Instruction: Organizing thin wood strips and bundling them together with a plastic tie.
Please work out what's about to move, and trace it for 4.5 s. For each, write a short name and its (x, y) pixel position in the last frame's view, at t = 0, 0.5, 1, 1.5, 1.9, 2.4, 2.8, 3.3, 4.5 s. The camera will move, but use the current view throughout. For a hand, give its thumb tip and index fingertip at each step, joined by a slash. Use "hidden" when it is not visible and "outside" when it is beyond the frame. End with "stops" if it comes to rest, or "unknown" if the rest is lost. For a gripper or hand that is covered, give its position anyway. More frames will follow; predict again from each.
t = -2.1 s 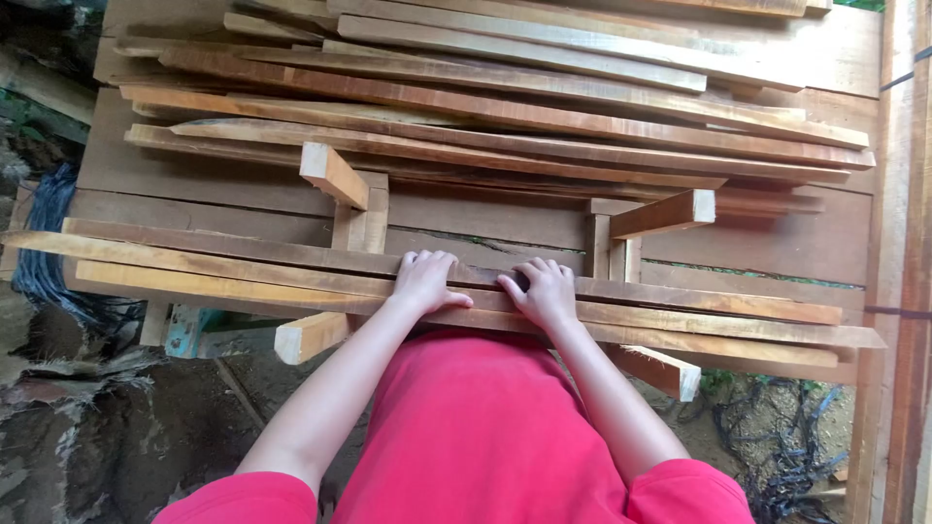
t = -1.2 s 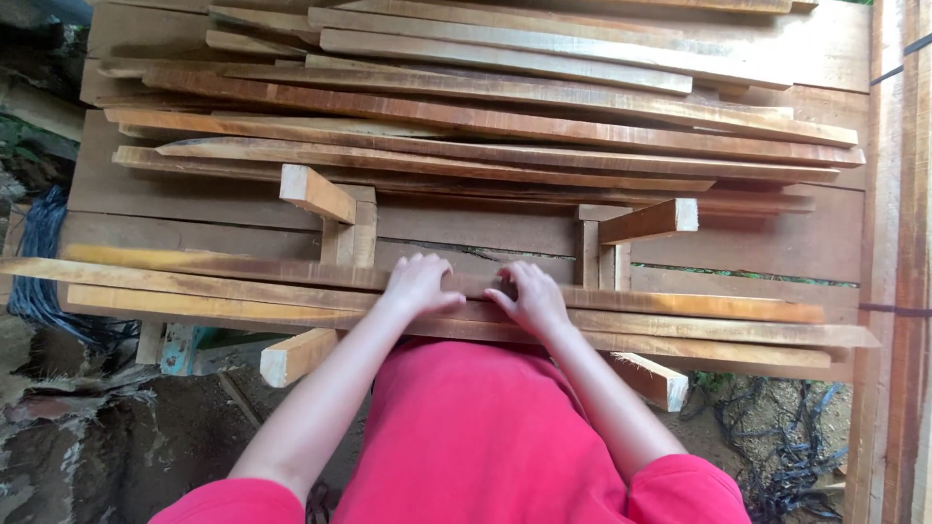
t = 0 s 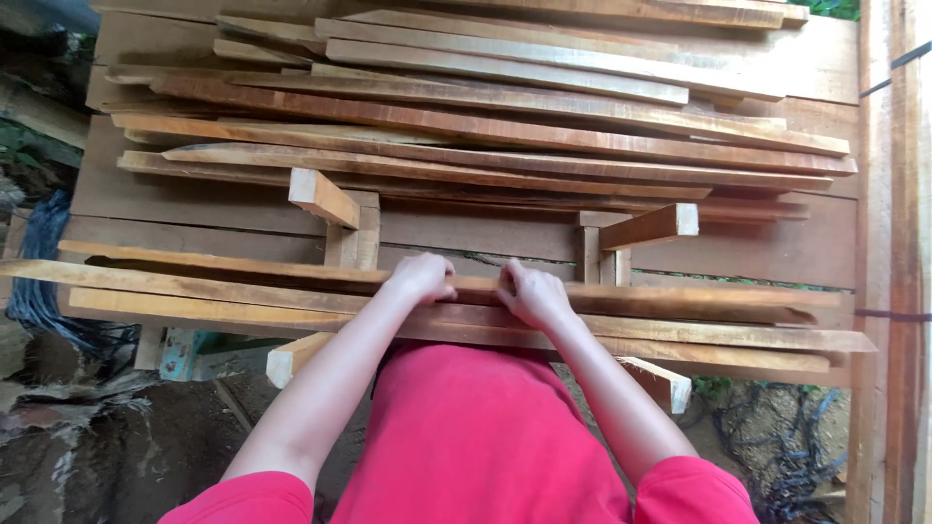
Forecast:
dark brown thin wood strip: (449, 282) (449, 265) (450, 265) (448, 264) (448, 264) (448, 264) (448, 264) (454, 264) (448, 299)
long pale wood strip with pointed end: (437, 313) (437, 313) (440, 312) (435, 312) (439, 290) stops
left hand: (454, 297)/(451, 285) (458, 281)/(453, 258) (464, 331)/(457, 305) (461, 328)/(455, 299) (463, 299)/(462, 283) (446, 305)/(447, 281) (447, 306)/(448, 281) (458, 281)/(454, 273) (438, 318)/(437, 290)
right hand: (499, 295)/(509, 282) (489, 280)/(501, 265) (491, 273)/(501, 267) (485, 327)/(493, 304) (484, 316)/(487, 283) (489, 312)/(489, 285) (491, 310)/(491, 284) (495, 287)/(500, 268) (517, 321)/(514, 293)

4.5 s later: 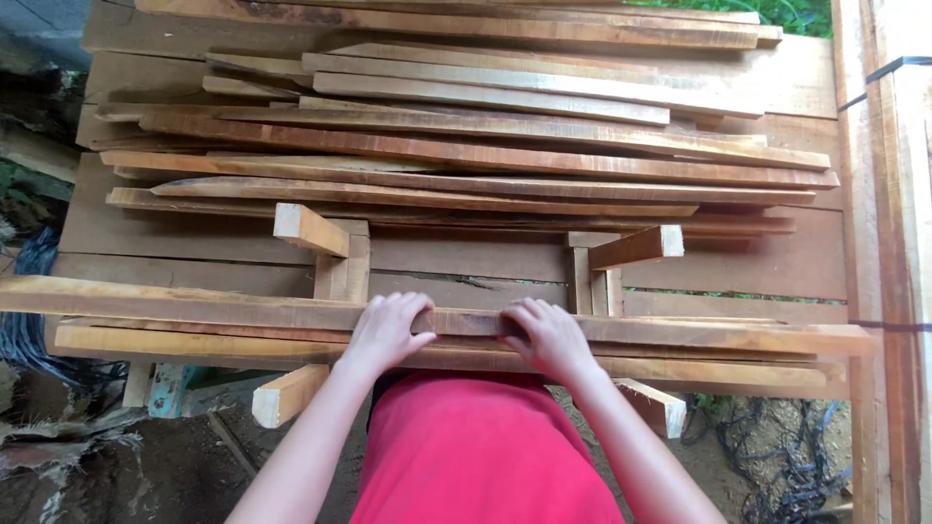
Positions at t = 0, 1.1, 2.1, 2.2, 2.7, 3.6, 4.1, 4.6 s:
dark brown thin wood strip: (440, 320) (439, 334) (440, 336) (440, 332) (442, 330) (444, 333) (454, 339) (463, 336)
long pale wood strip with pointed end: (434, 313) (433, 314) (433, 315) (433, 311) (435, 308) (434, 311) (447, 317) (462, 314)
yellowish square-ended wood strip: (440, 358) (439, 357) (439, 356) (440, 352) (442, 350) (445, 352) (457, 358) (466, 357)
left hand: (429, 340)/(428, 312) (431, 372)/(432, 319) (442, 371)/(441, 298) (442, 368)/(444, 297) (446, 364)/(447, 296) (445, 366)/(448, 298) (422, 371)/(437, 308) (476, 344)/(458, 301)
right hand: (509, 341)/(505, 313) (471, 317)/(488, 314) (456, 320)/(487, 320) (454, 318)/(488, 318) (455, 315)/(484, 313) (466, 317)/(481, 301) (490, 386)/(502, 306) (499, 359)/(511, 319)

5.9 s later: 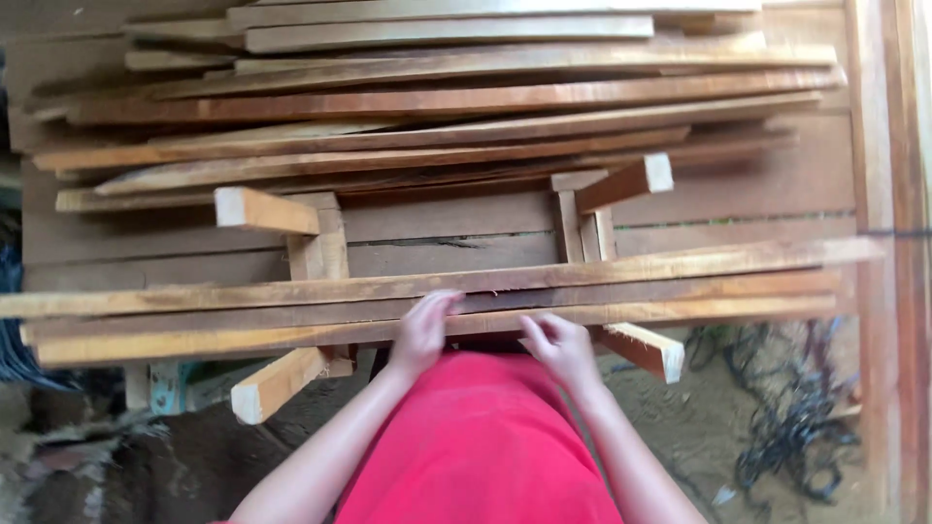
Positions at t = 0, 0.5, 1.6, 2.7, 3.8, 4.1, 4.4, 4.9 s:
dark brown thin wood strip: (440, 307) (384, 315) (375, 312) (427, 317) (407, 316) (406, 318) (404, 315) (416, 315)
long pale wood strip with pointed end: (437, 285) (377, 295) (365, 286) (418, 294) (396, 290) (398, 292) (391, 295) (405, 293)
yellowish square-ended wood strip: (443, 325) (386, 335) (379, 333) (432, 340) (411, 337) (408, 340) (410, 337) (420, 336)
left hand: (445, 306)/(462, 298) (308, 318)/(359, 312) (311, 312)/(353, 308) (358, 322)/(391, 327) (420, 317)/(416, 325) (413, 320)/(410, 327) (419, 319)/(416, 328) (435, 356)/(430, 369)
right hand: (522, 324)/(523, 337) (321, 316)/(372, 298) (319, 284)/(355, 289) (465, 314)/(480, 284) (403, 308)/(414, 282) (402, 310)/(409, 284) (398, 311)/(393, 287) (402, 310)/(395, 287)

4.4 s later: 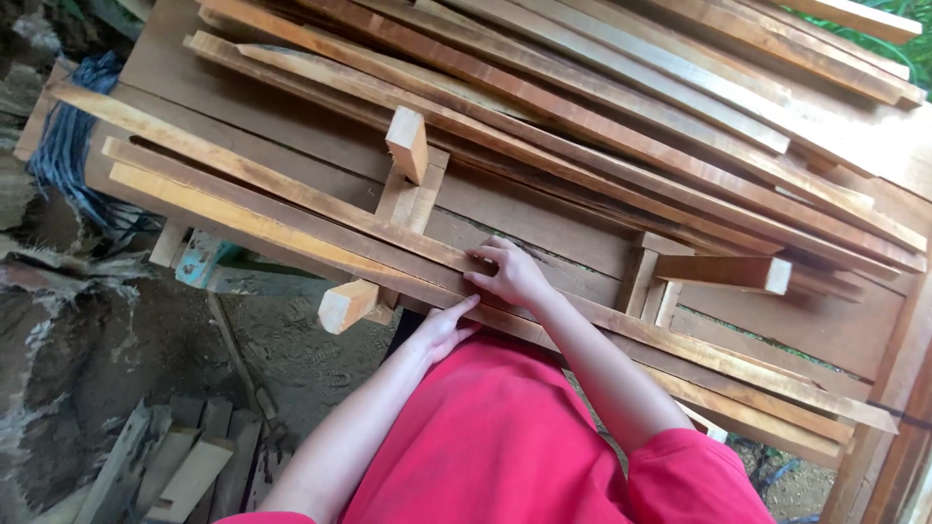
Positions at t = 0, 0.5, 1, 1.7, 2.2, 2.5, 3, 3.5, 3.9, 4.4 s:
dark brown thin wood strip: (469, 285) (481, 290) (487, 291) (503, 303) (518, 304) (513, 295) (531, 262) (533, 267) (517, 265) (511, 261)
long pale wood strip with pointed end: (463, 262) (477, 266) (486, 268) (506, 283) (519, 283) (516, 275) (532, 240) (535, 247) (517, 241) (512, 238)
yellowish square-ended wood strip: (466, 307) (477, 310) (484, 311) (498, 321) (512, 324) (508, 315) (524, 281) (526, 287) (510, 283) (502, 279)
left hand: (487, 294)/(467, 302) (488, 334)/(469, 343) (500, 299)/(486, 257) (425, 303)/(427, 328) (437, 288)/(422, 304) (454, 286)/(443, 287) (473, 245)/(458, 248) (539, 313)/(535, 267) (491, 293)/(532, 237) (497, 292)/(533, 236)
right hand: (469, 279)/(470, 256) (472, 280)/(472, 256) (557, 298)/(564, 285) (635, 375)/(604, 382) (672, 352)/(617, 376) (658, 334)/(608, 359) (680, 296)/(617, 324) (574, 320)/(602, 291) (559, 321)/(584, 252) (554, 320)/(584, 250)

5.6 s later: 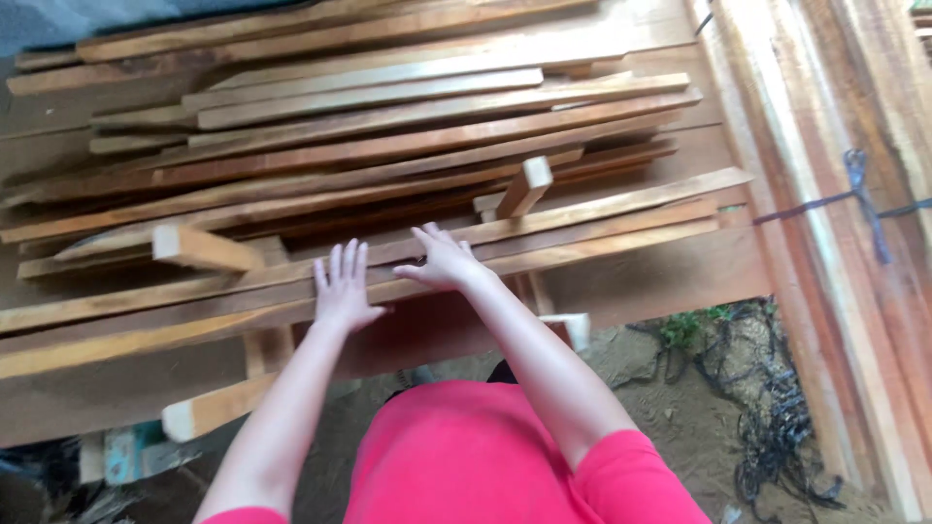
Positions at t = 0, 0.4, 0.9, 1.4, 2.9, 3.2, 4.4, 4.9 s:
dark brown thin wood strip: (349, 281) (356, 268) (367, 257) (361, 261) (448, 221) (456, 209) (464, 195) (458, 192)
long pale wood strip with pointed end: (344, 261) (349, 249) (360, 238) (354, 243) (453, 195) (446, 194) (435, 174) (403, 186)
yellowish square-ended wood strip: (352, 300) (360, 288) (371, 275) (364, 280) (453, 240) (462, 227) (470, 210) (464, 207)
tapered orange wood strip with bark tips: hidden hidden hidden hidden hidden hidden (451, 182) (409, 205)
left hand: (379, 313)/(361, 245) (474, 264)/(417, 239) (478, 253)/(419, 231) (481, 251)/(421, 232) (613, 203)/(585, 176) stops
right hand: (395, 272)/(415, 229) (552, 237)/(559, 202) (566, 240)/(571, 202) (563, 242)/(570, 205) (705, 154)/(701, 147) (688, 168)/(681, 173) (639, 162)/(631, 182) (611, 192)/(612, 207)

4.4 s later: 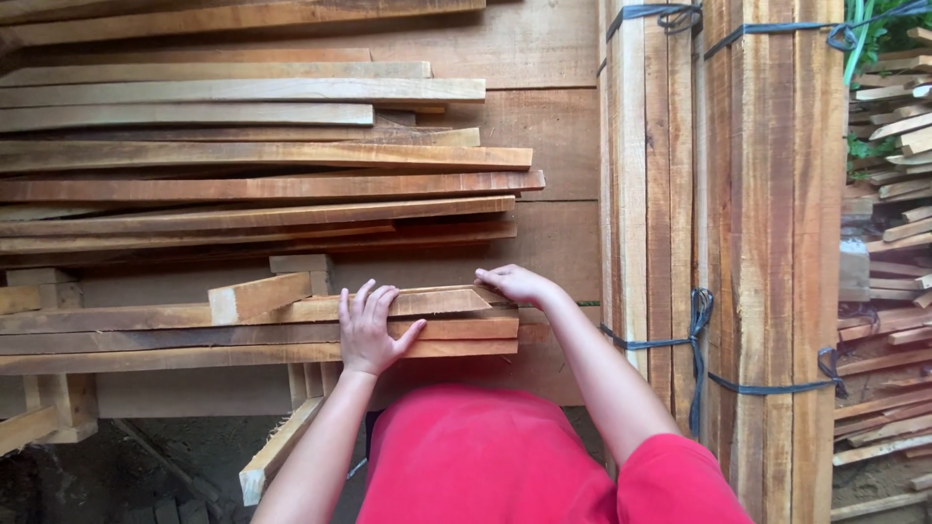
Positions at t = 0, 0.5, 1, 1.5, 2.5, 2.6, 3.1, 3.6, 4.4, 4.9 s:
dark brown thin wood strip: (167, 338) (154, 338) (156, 336) (146, 340) (142, 352) (144, 359) (139, 372) (141, 368) (148, 361) (151, 362)
long pale wood strip with pointed end: (124, 317) (102, 317) (107, 316) (121, 319) (130, 333) (131, 339) (129, 341) (106, 353) (109, 343) (111, 347)
yellowish square-ended wood strip: (167, 358) (155, 358) (156, 358) (147, 362) (143, 373) (145, 380) (141, 393) (144, 390) (150, 382) (154, 384)
tapered orange wood strip with bark tips: (175, 309) (159, 307) (161, 307) (163, 310) (173, 313) (172, 315) (165, 317) (147, 324) stops
right hand: (477, 276)/(476, 288) (459, 290)/(473, 297) (467, 291)/(479, 296) (501, 289)/(503, 292) (557, 294)/(562, 285) (562, 298)/(564, 290) (555, 293)/(554, 292) (522, 304)/(522, 295) (514, 302)/(515, 295) (512, 302)/(516, 294)

